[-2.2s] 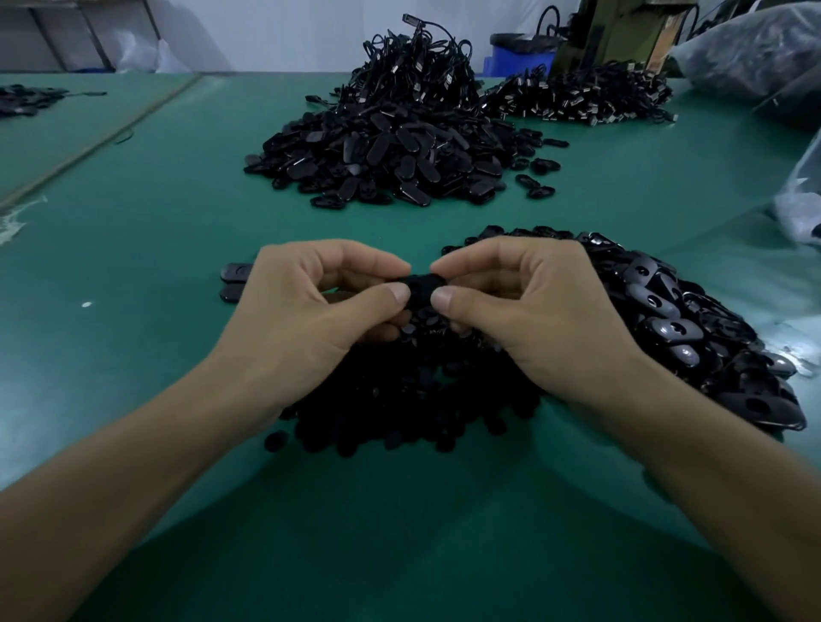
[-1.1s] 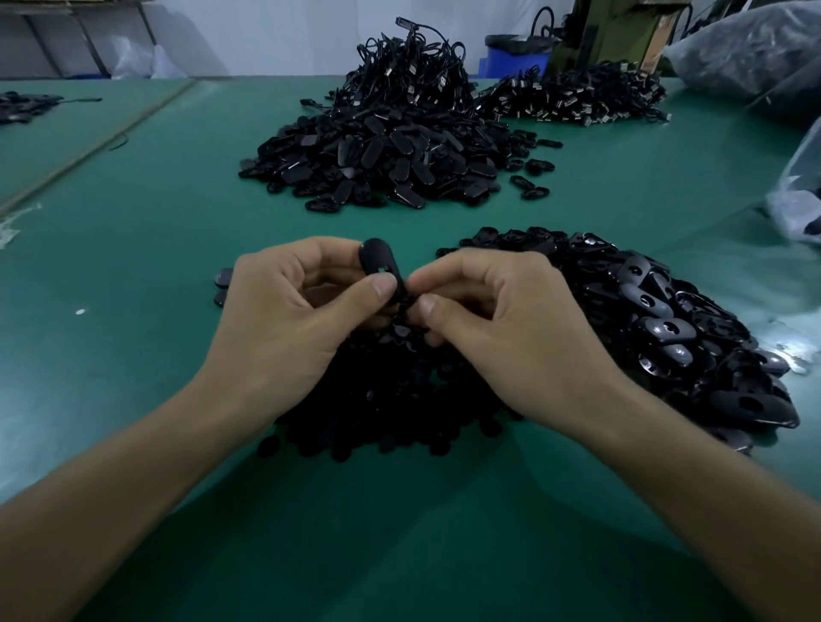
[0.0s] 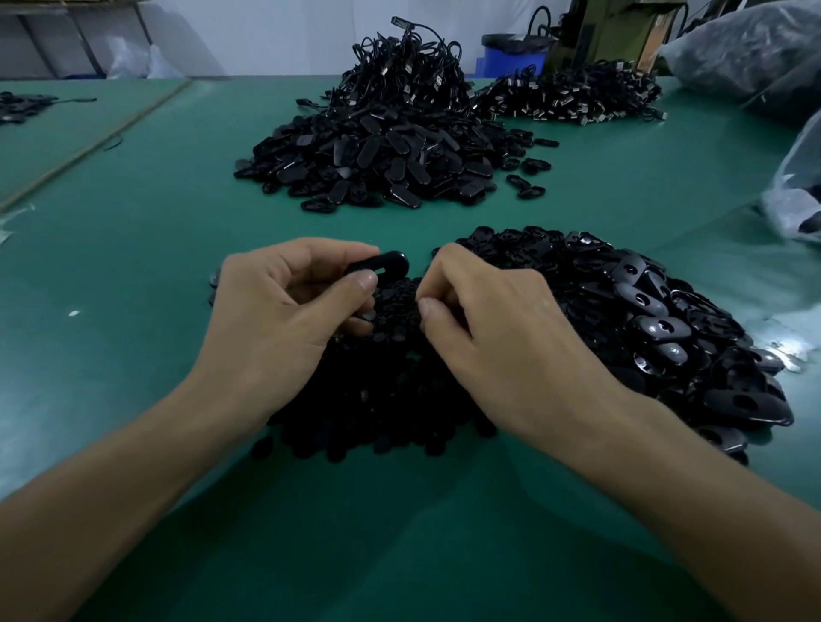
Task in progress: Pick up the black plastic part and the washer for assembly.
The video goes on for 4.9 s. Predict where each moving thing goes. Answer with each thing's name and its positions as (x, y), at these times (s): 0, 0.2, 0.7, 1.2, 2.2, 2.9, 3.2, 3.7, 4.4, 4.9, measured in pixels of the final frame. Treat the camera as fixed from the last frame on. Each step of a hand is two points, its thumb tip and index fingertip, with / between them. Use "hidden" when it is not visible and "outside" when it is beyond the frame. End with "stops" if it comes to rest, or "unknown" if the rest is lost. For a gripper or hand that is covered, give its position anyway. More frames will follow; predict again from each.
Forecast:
black oval plastic shell: (378, 268) (379, 270) (384, 279) (392, 290) (394, 303) (399, 297) (401, 297) (403, 302) (391, 296) (267, 247)
left hand: (372, 279)/(381, 256) (373, 283)/(381, 258) (378, 290)/(384, 265) (404, 305)/(405, 285) (407, 315)/(416, 287) (408, 309)/(412, 288) (409, 312)/(408, 284) (411, 318)/(410, 294) (398, 305)/(403, 292) (261, 254)/(248, 209)
right hand: (424, 297)/(427, 316) (427, 303)/(403, 283) (423, 297)/(409, 295) (410, 297)/(406, 292) (415, 305)/(403, 300) (415, 308)/(410, 288) (413, 311)/(415, 302) (415, 313)/(422, 312) (416, 293)/(408, 294) (483, 301)/(448, 280)

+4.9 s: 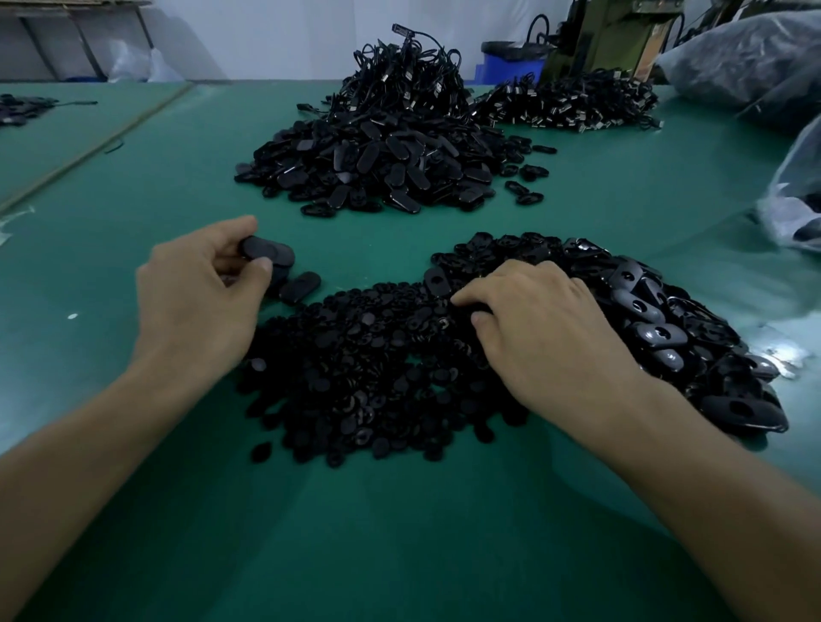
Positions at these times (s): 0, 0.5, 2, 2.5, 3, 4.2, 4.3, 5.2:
black oval plastic shell: (267, 251) (270, 269) hidden hidden hidden hidden hidden hidden
black oval plastic shell: hidden (462, 268) (389, 268) (345, 257) (356, 262) (364, 269) stops
left hand: (261, 258)/(249, 214) (289, 268)/(280, 225) (417, 297)/(401, 303) (353, 278)/(341, 287) (370, 272)/(356, 292) (367, 283)/(369, 248) (367, 285)/(369, 251) (372, 289)/(378, 256)
right hand: (482, 306)/(447, 285) (471, 274)/(454, 234) (409, 299)/(420, 281) (400, 349)/(400, 349) (391, 349)/(380, 339) (408, 329)/(390, 324) (405, 326)/(395, 324) (417, 317)/(400, 312)

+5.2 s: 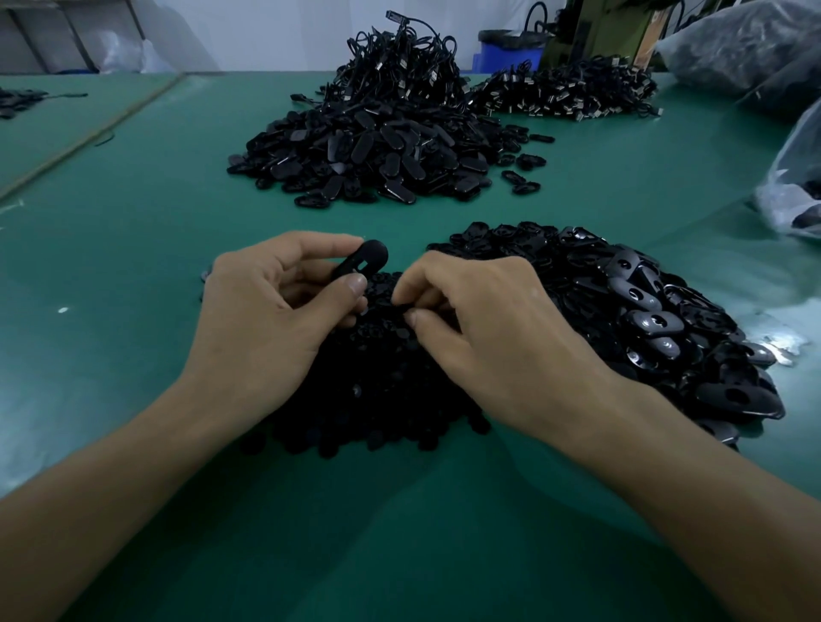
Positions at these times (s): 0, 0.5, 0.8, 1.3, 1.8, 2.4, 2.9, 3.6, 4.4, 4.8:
black oval plastic shell: (361, 263) (380, 270) (381, 267) (384, 260) (384, 272) (387, 284) (386, 288) (392, 287) (391, 281) (397, 286)
small black round washer: hidden (402, 302) (399, 299) (401, 282) (410, 261) (397, 289) (395, 291) hidden hidden hidden
left hand: (364, 278)/(370, 244) (389, 287)/(392, 250) (410, 297)/(392, 248) (395, 289)/(387, 248) (392, 298)/(392, 264) (399, 299)/(402, 283) (400, 304)/(395, 294) (404, 304)/(412, 290) (396, 291)/(398, 284) (399, 296)/(407, 289)
right hand: (411, 306)/(394, 301) (408, 302)/(406, 312) (404, 303)/(389, 304) (400, 294)/(404, 287) (420, 263)/(402, 255) (407, 289)/(390, 285) (409, 288)/(392, 288) (409, 287)/(396, 285) (402, 282)/(386, 258) (412, 297)/(407, 289)

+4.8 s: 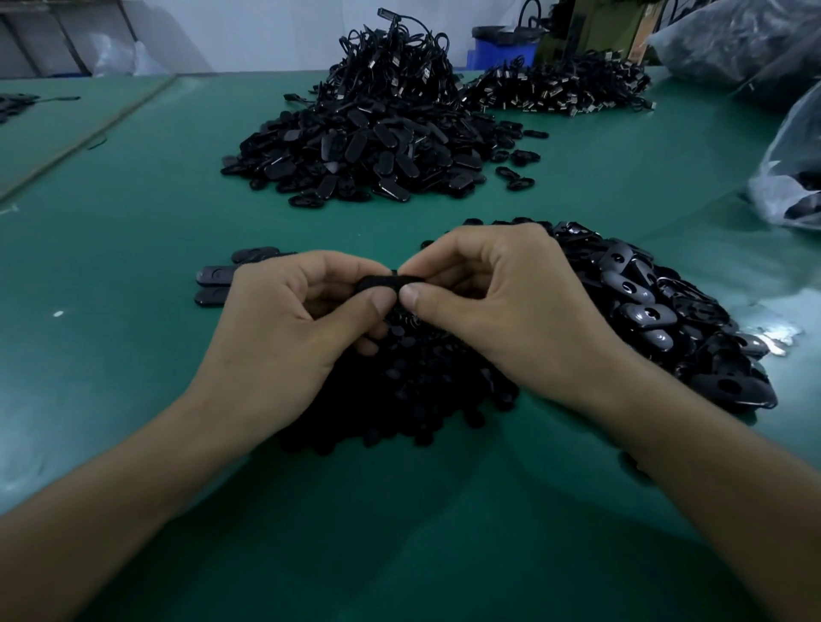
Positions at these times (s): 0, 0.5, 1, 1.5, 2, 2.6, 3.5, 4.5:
black oval plastic shell: (390, 283) (390, 296) (375, 284) (269, 255) (265, 262) hidden hidden hidden
black oval plastic shell: hidden hidden hidden hidden hidden (391, 277) (376, 261) (361, 260)
left hand: (392, 294)/(399, 286) (393, 309)/(399, 296) (384, 289)/(381, 285) (268, 250)/(265, 234) (273, 259)/(266, 246) (386, 286)/(389, 273) (385, 277)/(388, 261) (362, 273)/(375, 246)
right hand: (405, 294)/(400, 286) (401, 306)/(405, 300) (403, 278)/(392, 274) (491, 274)/(473, 266) (485, 232)/(481, 237) (399, 278)/(410, 273) (408, 278)/(400, 264) (403, 302)/(391, 307)

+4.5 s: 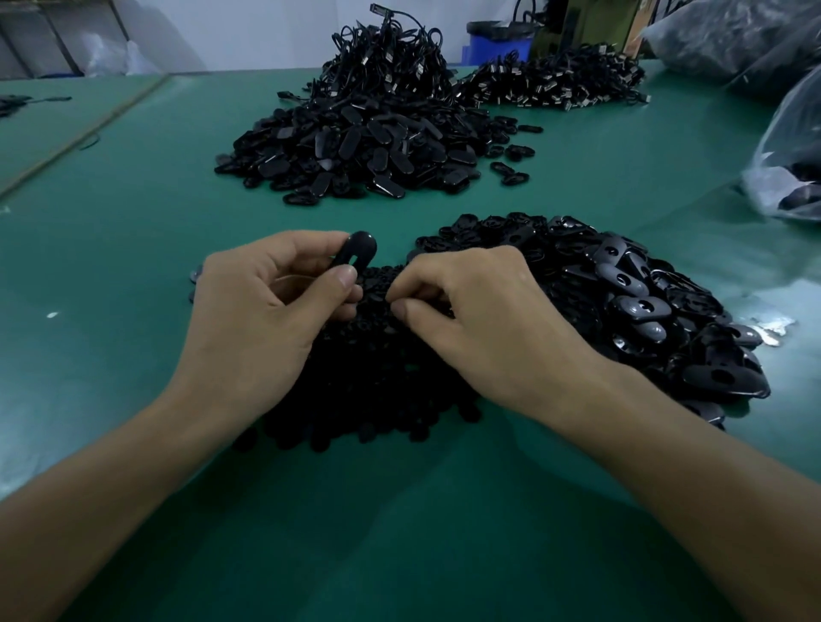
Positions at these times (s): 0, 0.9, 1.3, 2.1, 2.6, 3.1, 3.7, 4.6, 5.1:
black oval plastic shell: (354, 255) (370, 285) (371, 287) (361, 295) (370, 292) (369, 277) (372, 279) stops
left hand: (356, 269)/(368, 241) (385, 294)/(399, 267) (381, 295)/(391, 272) (386, 298)/(392, 278) (385, 297)/(392, 277) (393, 289)/(376, 264) (383, 289)/(380, 263) (384, 290)/(381, 256) (386, 294)/(379, 263)
right hand: (398, 298)/(386, 303) (392, 283)/(374, 282) (392, 289)/(376, 290) (389, 301)/(353, 286) (393, 307)/(362, 283) (393, 276)/(382, 277) (395, 267)/(373, 263) (400, 274)/(385, 278) (400, 277)/(386, 277)

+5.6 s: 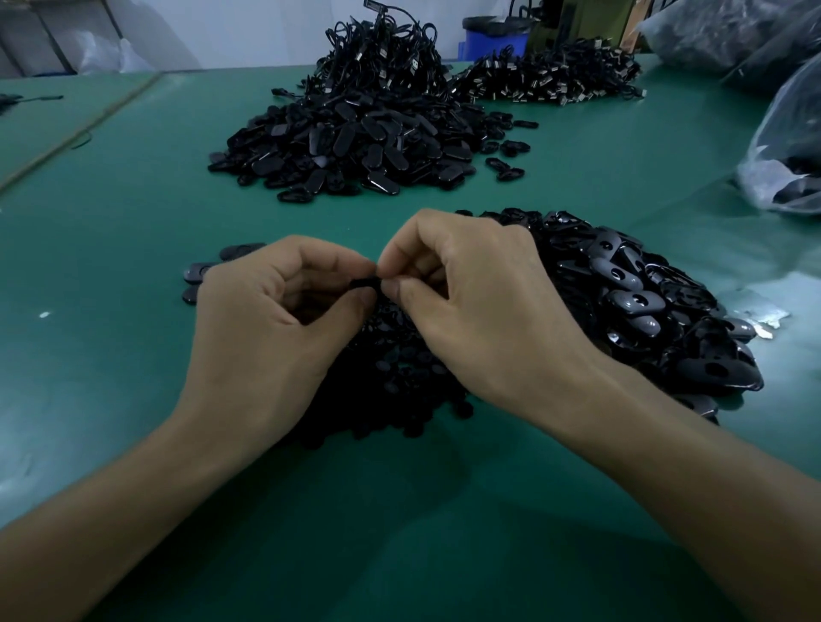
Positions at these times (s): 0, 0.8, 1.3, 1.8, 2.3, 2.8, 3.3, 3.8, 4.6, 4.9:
left hand: (377, 293)/(376, 265) (361, 276)/(345, 256) (374, 292)/(370, 271) (379, 295)/(378, 277) (379, 296)/(382, 278) (376, 285)/(371, 264) (365, 279)/(363, 257) (371, 281)/(368, 253) (373, 294)/(368, 258) (367, 279)/(370, 263)
right hand: (392, 277)/(378, 280) (405, 258)/(373, 264) (390, 284)/(370, 286) (389, 284)/(371, 285) (384, 285)/(380, 283) (377, 278)/(371, 280) (388, 271)/(390, 265) (390, 273)/(409, 270) (386, 277)/(404, 289) (386, 283)/(396, 299)

